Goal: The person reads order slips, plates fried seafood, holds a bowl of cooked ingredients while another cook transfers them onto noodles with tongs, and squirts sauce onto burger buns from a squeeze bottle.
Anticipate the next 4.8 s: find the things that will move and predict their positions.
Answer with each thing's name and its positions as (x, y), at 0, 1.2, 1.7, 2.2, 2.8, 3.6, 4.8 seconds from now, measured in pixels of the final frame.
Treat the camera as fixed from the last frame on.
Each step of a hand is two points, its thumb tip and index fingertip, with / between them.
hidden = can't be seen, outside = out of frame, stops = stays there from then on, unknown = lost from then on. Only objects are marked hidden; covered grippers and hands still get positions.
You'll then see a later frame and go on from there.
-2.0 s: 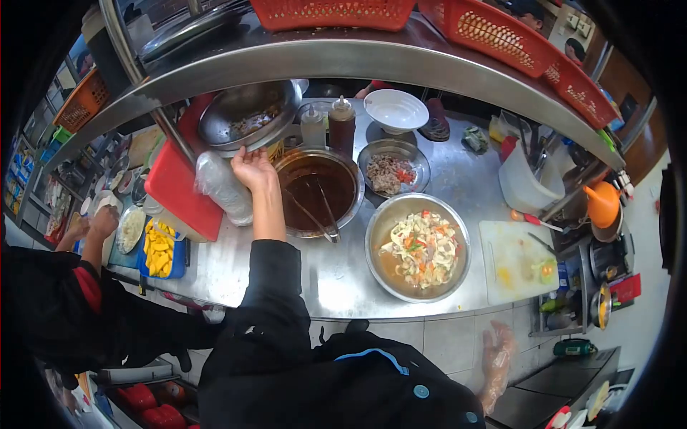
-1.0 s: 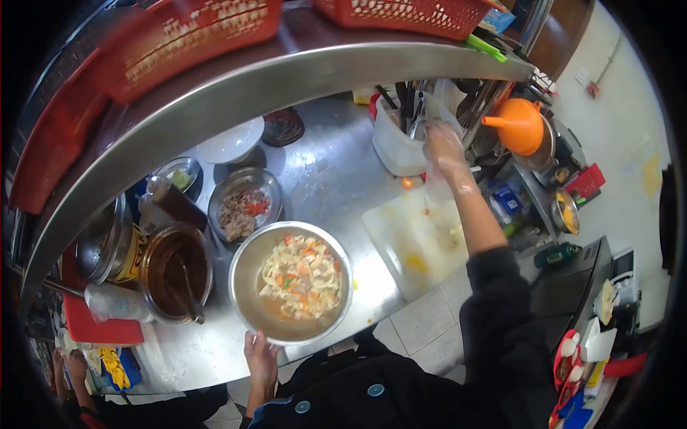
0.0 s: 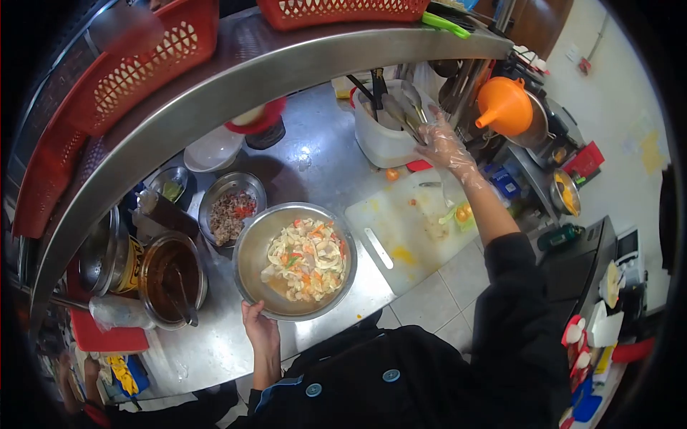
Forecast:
large steel mixing bowl for stir-fry: (294, 261) outside outside hidden hidden hidden hidden
metal serving tongs: (410, 116) outside hidden hidden hidden hidden hidden
left hand: (260, 301)/(255, 295) outside/(402, 428) outside unknown
right hand: (419, 150)/(420, 130) outside unknown

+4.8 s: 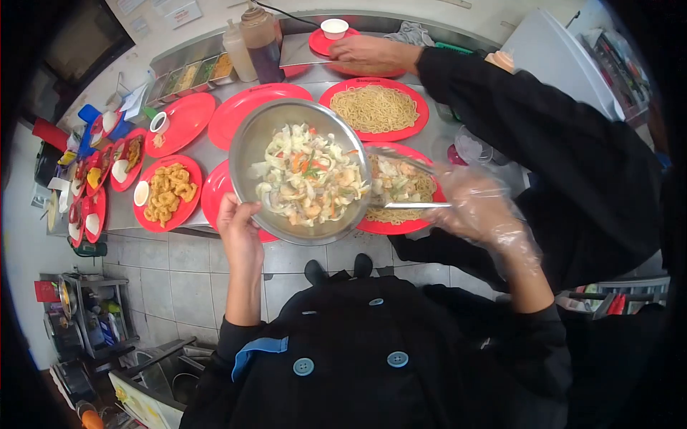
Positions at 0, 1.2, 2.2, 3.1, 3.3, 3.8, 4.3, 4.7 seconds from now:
large steel mixing bowl for stir-fry: (301, 172) (277, 169) (318, 156) (305, 160) (308, 157) (314, 141) (312, 98) (323, 90)
metal serving tongs: (413, 184) (421, 182) (444, 185) (460, 199) (462, 194) (446, 124) (378, 118) (373, 104)
left hand: (255, 198)/(244, 202) (234, 198)/(225, 202) (269, 178)/(258, 181) (255, 184)/(246, 184) (256, 181)/(246, 180) (261, 161)/(253, 164) (276, 111)/(265, 115) (292, 102)/(281, 107)
right hand: (435, 208)/(446, 178) (445, 203)/(446, 175) (467, 203)/(471, 180) (477, 218)/(485, 201) (481, 214)/(488, 199) (466, 149)/(473, 124) (395, 136)/(404, 108) (404, 110)/(405, 107)

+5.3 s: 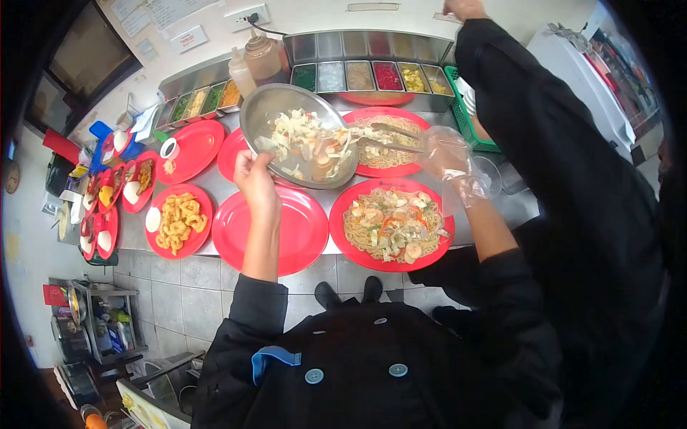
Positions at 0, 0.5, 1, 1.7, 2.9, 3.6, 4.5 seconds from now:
large steel mixing bowl for stir-fry: (299, 135) (321, 133) (328, 128) (322, 134) (297, 135) (303, 138) (312, 135)
metal serving tongs: (395, 138) (379, 146) (406, 132) (389, 132) (407, 137) (442, 141) (359, 129)
left hand: (269, 150)/(260, 156) (289, 145)/(278, 151) (301, 135)/(291, 141) (285, 145)/(276, 151) (267, 145)/(257, 152) (269, 148)/(260, 154) (267, 154)/(259, 159)
right hand: (421, 152)/(425, 139) (401, 159)/(408, 141) (429, 145)/(430, 136) (413, 150)/(420, 131) (429, 150)/(432, 139) (453, 161)/(464, 154) (390, 141)/(393, 126)

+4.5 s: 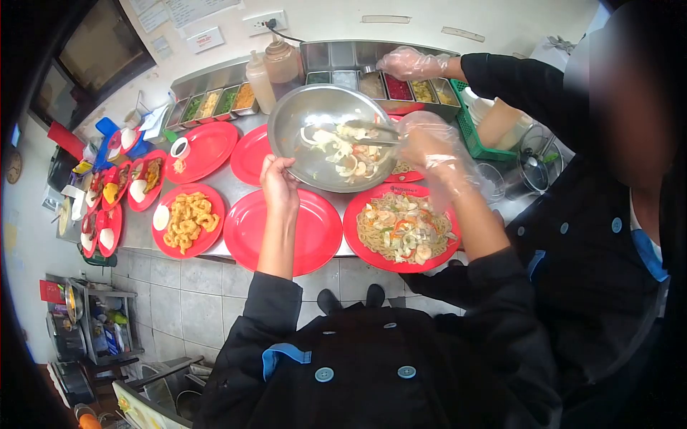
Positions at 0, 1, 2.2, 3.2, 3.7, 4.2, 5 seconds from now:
large steel mixing bowl for stir-fry: (333, 138) (333, 142) (339, 135) (336, 129) (324, 135) (341, 152) (330, 177)
metal serving tongs: (378, 134) (382, 128) (388, 137) (439, 139) (424, 135) (399, 163) (439, 227)
left hand: (289, 154)/(281, 158) (290, 155)/(280, 160) (302, 144)/(291, 148) (303, 137)/(294, 144) (290, 146)/(282, 153) (288, 157)/(278, 159) (283, 188)/(271, 190)
right hand: (407, 146)/(408, 132) (420, 124)/(417, 118) (418, 143)/(420, 132) (456, 153)/(462, 140) (441, 154)/(449, 140) (432, 176)/(436, 152) (466, 244)/(474, 227)

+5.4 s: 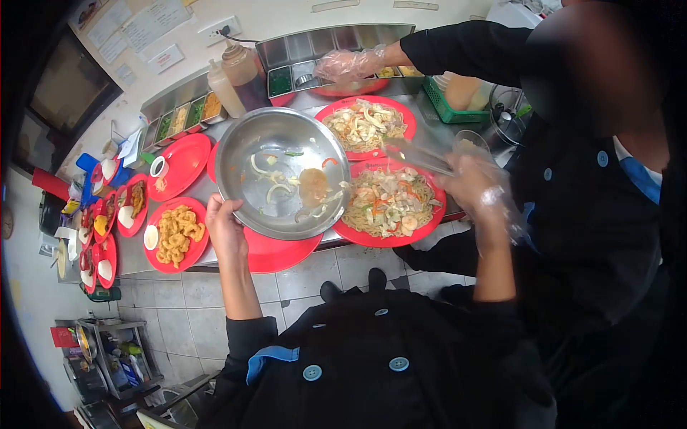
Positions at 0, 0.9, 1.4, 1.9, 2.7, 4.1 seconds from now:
large steel mixing bowl for stir-fry: (282, 173) (284, 174) (293, 174) (302, 184) (317, 176) (299, 179)
metal serving tongs: (424, 160) (426, 210) (449, 208) (441, 191) (383, 200) (357, 193)
left hand: (236, 196)/(228, 198) (236, 197)/(228, 198) (240, 199)/(232, 198) (246, 210)/(240, 206) (268, 196)/(258, 198) (251, 206)/(242, 207)
right hand: (439, 178)/(449, 165) (457, 226)/(460, 207) (468, 226)/(475, 212) (452, 215)/(465, 202) (424, 205)/(421, 198) (392, 208)/(396, 183)

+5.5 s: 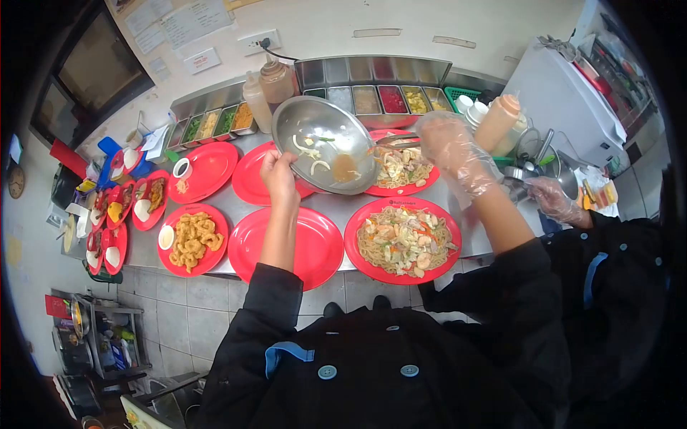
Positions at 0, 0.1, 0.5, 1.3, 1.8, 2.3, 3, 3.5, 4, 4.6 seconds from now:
large steel mixing bowl for stir-fry: (325, 145) (323, 143) (324, 141) (287, 167) (254, 201) (256, 201) (254, 211) (258, 218) (263, 215) (245, 243)
metal serving tongs: (401, 140) (404, 145) (395, 149) (411, 157) (434, 173) (426, 179) (411, 133) (453, 163) (481, 246) (473, 207)
left hand: (292, 152)/(283, 158) (291, 151)/(282, 157) (288, 149)/(280, 155) (244, 190)/(236, 192) (212, 235)/(203, 238) (213, 238)/(204, 240) (212, 254)/(203, 254) (213, 260)/(203, 250) (216, 259)/(207, 248) (205, 302)/(197, 287)
right hand: (428, 138)/(429, 134) (433, 142)/(435, 139) (425, 149)/(427, 146) (437, 155)/(441, 150) (456, 166)/(459, 166) (452, 175)/(453, 174) (433, 120)/(434, 119) (479, 162)/(483, 159) (511, 238)/(511, 234) (499, 234)/(502, 202)

